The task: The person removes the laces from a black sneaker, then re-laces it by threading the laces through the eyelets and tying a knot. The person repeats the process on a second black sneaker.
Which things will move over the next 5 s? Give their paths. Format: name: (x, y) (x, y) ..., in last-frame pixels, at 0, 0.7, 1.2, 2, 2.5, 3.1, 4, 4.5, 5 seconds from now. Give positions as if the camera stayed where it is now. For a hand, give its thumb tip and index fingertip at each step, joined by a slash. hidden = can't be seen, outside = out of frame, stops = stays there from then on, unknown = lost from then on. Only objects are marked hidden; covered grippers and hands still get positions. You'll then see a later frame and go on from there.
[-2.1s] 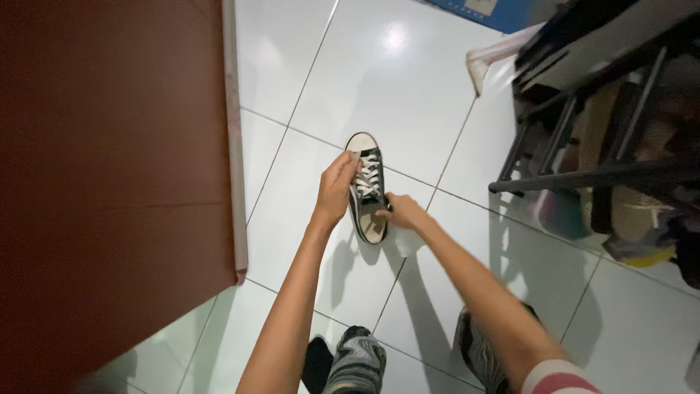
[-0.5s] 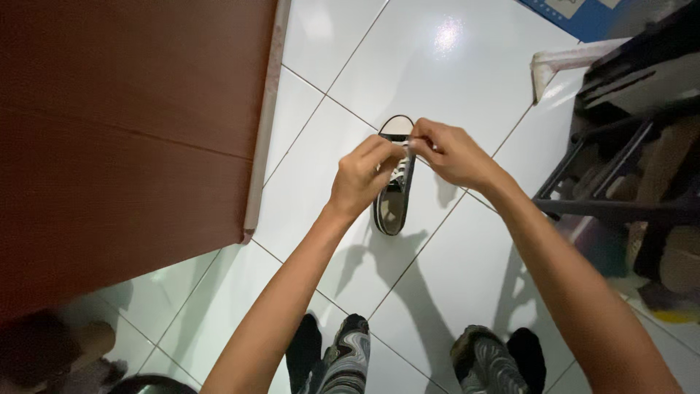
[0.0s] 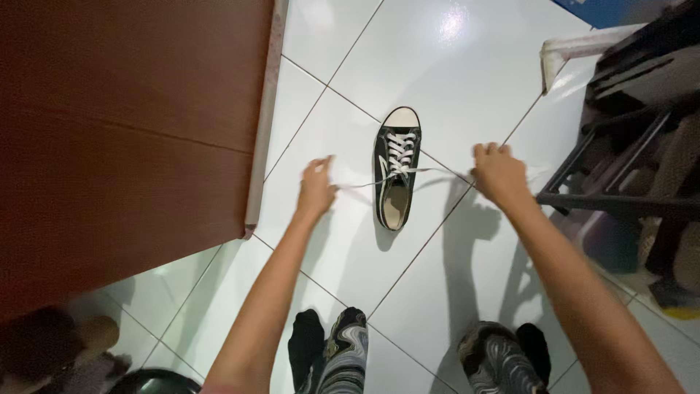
black sneaker with white laces: (397, 167) (397, 167) (397, 167) (397, 167) (397, 167) (397, 167) (397, 167) (381, 172) (375, 164)
crumpled white tissue: hidden hidden hidden hidden hidden (406, 203) (438, 213) (410, 257) (460, 335)
left hand: (336, 185)/(332, 152) (375, 182)/(370, 182) (394, 157)/(400, 161) (389, 165)/(394, 168) (384, 156)/(386, 153) (393, 169)/(401, 160) (354, 179)/(352, 178) (381, 217)/(360, 172) (330, 204)/(328, 174)
right hand: (473, 171)/(479, 154) (411, 184)/(414, 180) (412, 170)/(412, 171) (396, 160)/(397, 155) (389, 165)/(396, 160) (401, 160)/(389, 159) (419, 172)/(421, 175) (385, 211)/(405, 200) (387, 219)/(394, 192)

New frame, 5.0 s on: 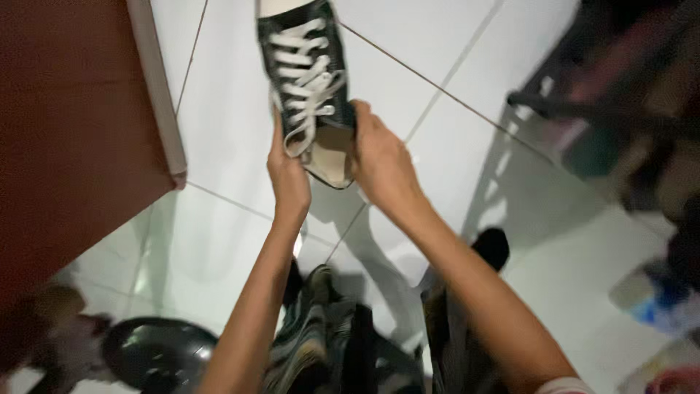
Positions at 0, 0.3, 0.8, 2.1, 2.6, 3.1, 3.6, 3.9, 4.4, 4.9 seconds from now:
black sneaker with white laces: (307, 82) (355, 202) outside (686, 381) (533, 248) (564, 173) (613, 352) outside outside outside
black sneaker with empty eyelets: hidden hidden outside (476, 176) (416, 195) (410, 185) (431, 192) (439, 198) (419, 223) outside
crumpled white tissue: (456, 238) (508, 290) outside outside (490, 297) (528, 226) outside (626, 316) (599, 260) outside
left hand: (290, 141)/(277, 107) (326, 248)/(295, 199) outside (364, 250)/(363, 214) (365, 250)/(359, 225) (364, 248)/(355, 223) (372, 249)/(365, 218) (383, 262)/(376, 230) (372, 290)/(365, 255) outside
right hand: (356, 142)/(357, 108) (395, 253)/(393, 208) (687, 385)/outside outside/(645, 379) (522, 278)/(527, 267) (569, 211)/(574, 192) outside/(577, 387) outside (684, 213)/(698, 197) outside

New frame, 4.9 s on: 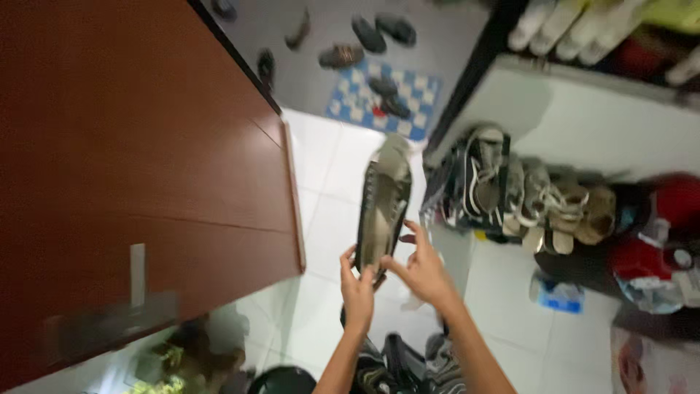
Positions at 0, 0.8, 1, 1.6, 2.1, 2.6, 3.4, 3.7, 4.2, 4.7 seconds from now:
black sneaker with empty eyelets: (384, 208) (288, 277) (351, 273) (634, 151) outside (599, 19) (631, 27) (625, 33) (616, 37) (520, 174)
crumpled white tissue: (410, 298) outside outside hidden hidden hidden hidden hidden hidden outside
left hand: (369, 268)/(357, 248) (277, 332)/(294, 272) (300, 277)/(350, 250) (586, 191)/(603, 155) (634, 63)/(640, 73) (535, 15)/(561, 43) (564, 13)/(557, 41) (562, 16)/(562, 39) (562, 22)/(567, 56) (498, 166)/(499, 134)
right hand: (387, 262)/(410, 222) (341, 343)/(334, 309) (409, 334)/(409, 282) outside unknown

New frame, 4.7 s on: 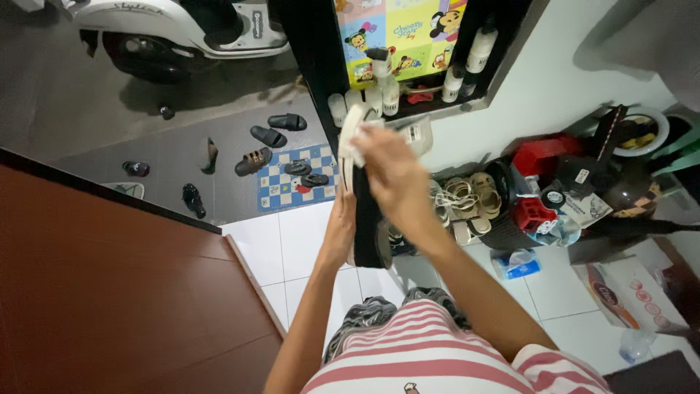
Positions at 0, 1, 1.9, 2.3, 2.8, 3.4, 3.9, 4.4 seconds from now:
black sneaker with empty eyelets: (367, 192) (337, 238) (347, 229) (325, 232) (222, 229) (220, 223) (202, 179) (221, 151)
crumpled white tissue: (353, 137) (412, 232) (406, 236) stops
loose white shoelace: (455, 197) (455, 197) (449, 184) (377, 146) (161, 222) (209, 233) (113, 155) (115, 106)
left hand: (347, 194)/(351, 175) (335, 244)/(346, 243) (355, 229)/(355, 226) (322, 227)/(324, 216) (212, 234)/(211, 213) (213, 212)/(205, 202) (192, 166)/(188, 162) (219, 156)/(216, 135)
right hand: (373, 164)/(356, 141) (409, 230)/(413, 225) (435, 211)/(434, 209) (387, 166)/(384, 159) (203, 224)/(173, 212) (238, 234)/(224, 227) (188, 160)/(185, 149) (188, 137)/(194, 137)

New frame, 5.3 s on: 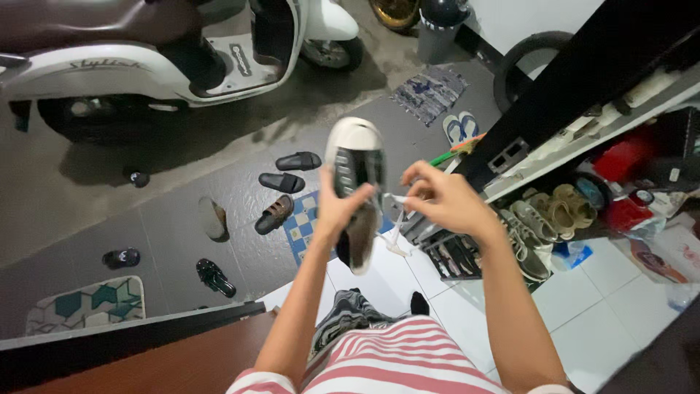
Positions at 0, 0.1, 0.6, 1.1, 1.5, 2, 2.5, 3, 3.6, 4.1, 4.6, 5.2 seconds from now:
black sneaker with empty eyelets: (355, 192) (385, 208) (360, 198) (233, 196) (218, 185) (232, 189) (252, 209) (320, 215) (331, 222) (343, 215) (361, 201) (330, 223)
loose white shoelace: (393, 206) (404, 223) (376, 190) (350, 186) (372, 184) (409, 179) (394, 211) (374, 251) (370, 246) (369, 239) (378, 256) (348, 192)
left hand: (370, 192)/(342, 168) (397, 212)/(376, 182) (364, 185)/(347, 173) (216, 177)/(207, 173) (198, 164)/(199, 164) (219, 167)/(214, 168) (252, 204)/(242, 182) (326, 209)/(305, 177) (343, 221)/(314, 174) (355, 215)/(325, 170) (365, 205)/(340, 166) (332, 218)/(314, 188)
right hand: (409, 203)/(408, 186) (397, 205)/(393, 188) (387, 192)/(388, 178) (487, 190)/(484, 181) (548, 205)/(554, 194) (632, 188)/(652, 190) unknown

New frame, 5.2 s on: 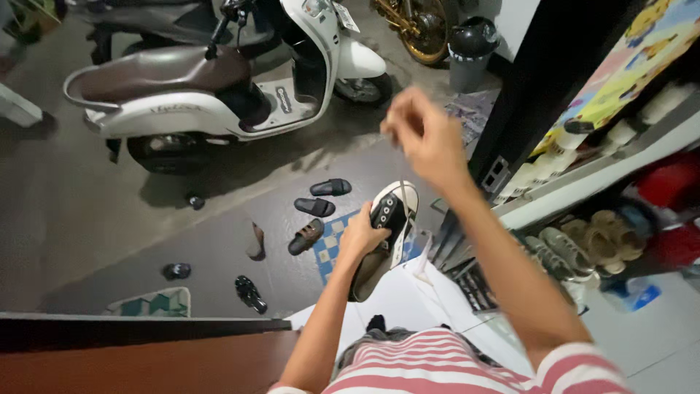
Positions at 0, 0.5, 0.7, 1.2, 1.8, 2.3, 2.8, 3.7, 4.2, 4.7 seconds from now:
black sneaker with empty eyelets: (385, 239) (363, 243) (353, 236) (361, 228) (389, 221) (399, 211) (390, 220) (422, 255) (500, 297) (539, 282)
loose white shoelace: (405, 197) (382, 151) (383, 177) (419, 215) (409, 257) (390, 189) (400, 202) (418, 237) (493, 279) (529, 271)
left hand: (387, 234)/(373, 206) (363, 234)/(351, 212) (344, 221)/(340, 201) (346, 205)/(342, 190) (379, 198)/(377, 180) (387, 186)/(383, 179) (363, 187)/(363, 188) (384, 221)/(386, 221) (457, 265)/(460, 267) (498, 264)/(497, 263)
right hand: (396, 115)/(397, 118) (375, 36)/(384, 45) (401, 81)/(402, 88) (462, 140)/(465, 143) (393, 188)/(395, 185) (400, 191)/(407, 177) (403, 184)/(407, 164) (406, 231)/(420, 204) (511, 264)/(506, 273) (559, 263)/(553, 271)

